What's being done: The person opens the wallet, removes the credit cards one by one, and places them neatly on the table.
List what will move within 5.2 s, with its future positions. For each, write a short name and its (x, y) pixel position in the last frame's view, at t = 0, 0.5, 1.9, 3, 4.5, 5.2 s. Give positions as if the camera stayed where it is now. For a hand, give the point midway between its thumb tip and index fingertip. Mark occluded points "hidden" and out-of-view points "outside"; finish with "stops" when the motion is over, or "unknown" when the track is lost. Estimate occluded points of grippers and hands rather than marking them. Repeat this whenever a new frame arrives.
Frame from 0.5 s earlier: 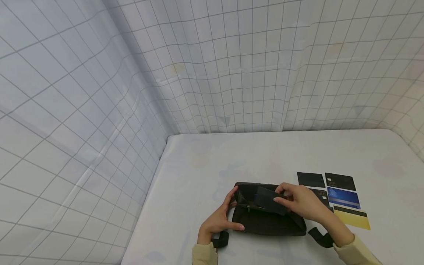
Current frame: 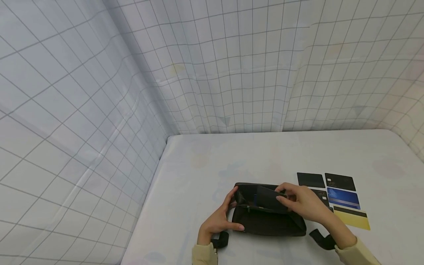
plain black card: (272, 199) (274, 198) (327, 199) (324, 236) (323, 235) (317, 235)
right hand: (269, 196) (274, 194) (329, 197) (324, 230) (325, 231) (321, 228)

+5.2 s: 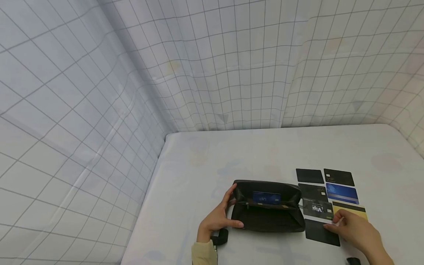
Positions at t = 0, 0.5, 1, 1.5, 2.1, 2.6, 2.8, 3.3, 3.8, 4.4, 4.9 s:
right hand: (321, 224) (292, 200) (273, 199) (270, 199) (268, 198) (269, 198) (269, 198) (269, 197) (269, 197) (266, 194) (266, 191)

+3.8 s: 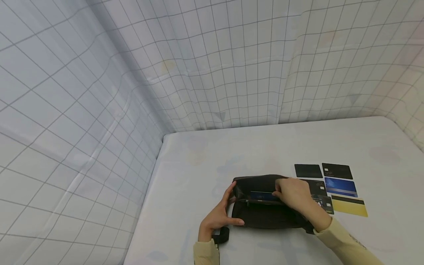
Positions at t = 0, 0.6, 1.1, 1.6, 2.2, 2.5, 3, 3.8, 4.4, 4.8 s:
blue VIP card: (264, 196) (262, 191) (262, 191) (264, 191) (266, 193) (266, 192) (266, 194) (268, 193) (282, 188) (295, 186)
right hand: (268, 194) (265, 191) (265, 188) (268, 188) (269, 189) (269, 189) (270, 191) (272, 190) (287, 182) (302, 182)

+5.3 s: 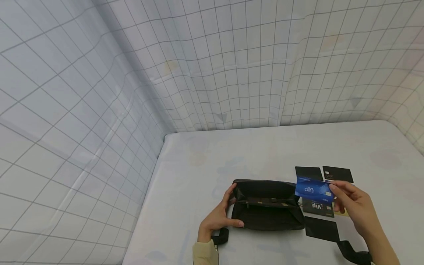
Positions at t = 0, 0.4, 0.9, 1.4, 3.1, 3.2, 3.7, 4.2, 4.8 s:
blue VIP card: (315, 191) (324, 193) (336, 197) (352, 208) (359, 234) stops
right hand: (321, 185) (331, 187) (344, 193) (360, 203) (370, 232) (370, 233) (370, 233) (363, 213) (289, 208)

